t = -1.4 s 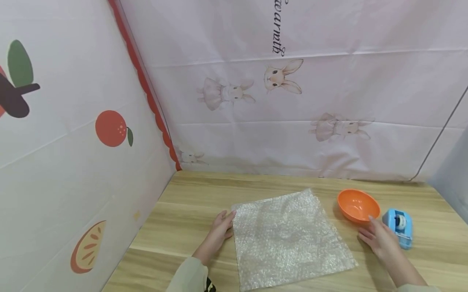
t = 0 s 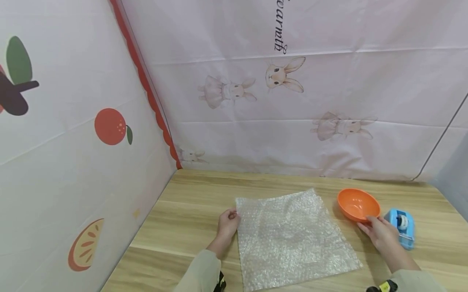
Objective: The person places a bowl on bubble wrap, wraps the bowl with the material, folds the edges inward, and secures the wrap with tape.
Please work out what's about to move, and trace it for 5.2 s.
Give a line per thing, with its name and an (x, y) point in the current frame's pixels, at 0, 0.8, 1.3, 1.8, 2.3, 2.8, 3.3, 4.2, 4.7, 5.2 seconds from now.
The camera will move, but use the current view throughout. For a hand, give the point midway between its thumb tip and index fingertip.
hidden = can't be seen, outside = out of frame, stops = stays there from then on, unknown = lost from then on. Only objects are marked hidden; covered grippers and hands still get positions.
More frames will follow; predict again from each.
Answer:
orange plastic bowl: (358, 205) (349, 204) (332, 208) (313, 212) (298, 219) (292, 221) stops
left hand: (235, 213) (237, 213) (237, 213) (237, 214) (237, 214) (238, 213) (240, 210) (253, 203) (269, 206) (285, 215)
right hand: (370, 215) (360, 213) (345, 215) (325, 221) (310, 227) (304, 228) stops

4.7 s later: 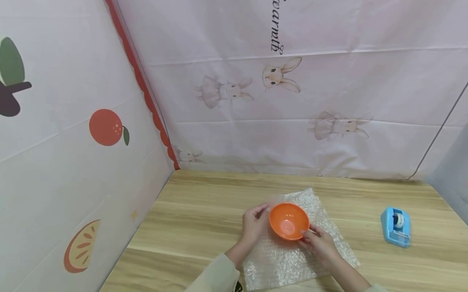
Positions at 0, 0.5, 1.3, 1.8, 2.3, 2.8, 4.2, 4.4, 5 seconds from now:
left hand: (267, 206) (283, 215) (279, 228) (279, 229) (280, 231) stops

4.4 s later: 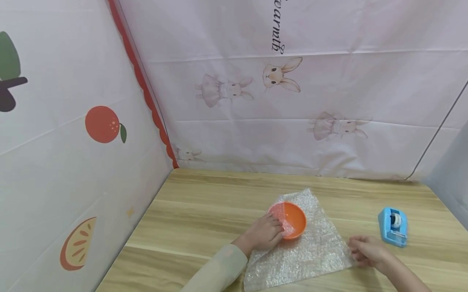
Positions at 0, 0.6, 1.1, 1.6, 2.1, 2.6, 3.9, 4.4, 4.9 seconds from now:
clear bubble wrap sheet: (295, 242) (294, 241) (293, 241) (290, 240) (288, 239) stops

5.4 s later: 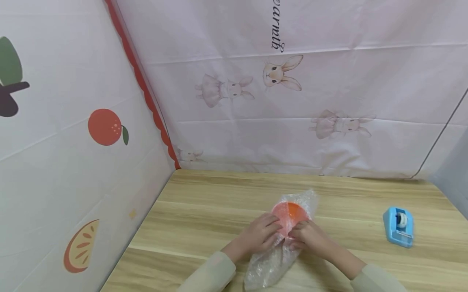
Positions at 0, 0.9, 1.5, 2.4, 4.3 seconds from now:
clear bubble wrap sheet: (286, 237) (284, 237) (285, 236) (288, 230) (294, 223)
left hand: (276, 231) (256, 247) (260, 252) (264, 241) (279, 214)

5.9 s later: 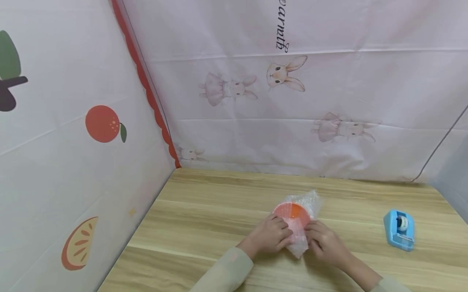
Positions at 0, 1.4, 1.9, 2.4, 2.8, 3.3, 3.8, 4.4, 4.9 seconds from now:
right hand: (305, 238) (297, 236) (296, 236) (295, 234) (305, 215) (318, 203) (314, 201) (310, 198) (310, 188)

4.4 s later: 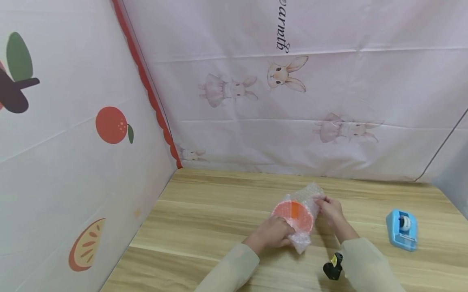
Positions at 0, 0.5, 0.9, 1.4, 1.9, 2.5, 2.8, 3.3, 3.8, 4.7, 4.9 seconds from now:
right hand: (311, 199) (311, 189) (307, 186) (296, 198) (287, 223) (288, 225) (289, 224) (289, 226) (292, 228) (322, 205) (345, 209)

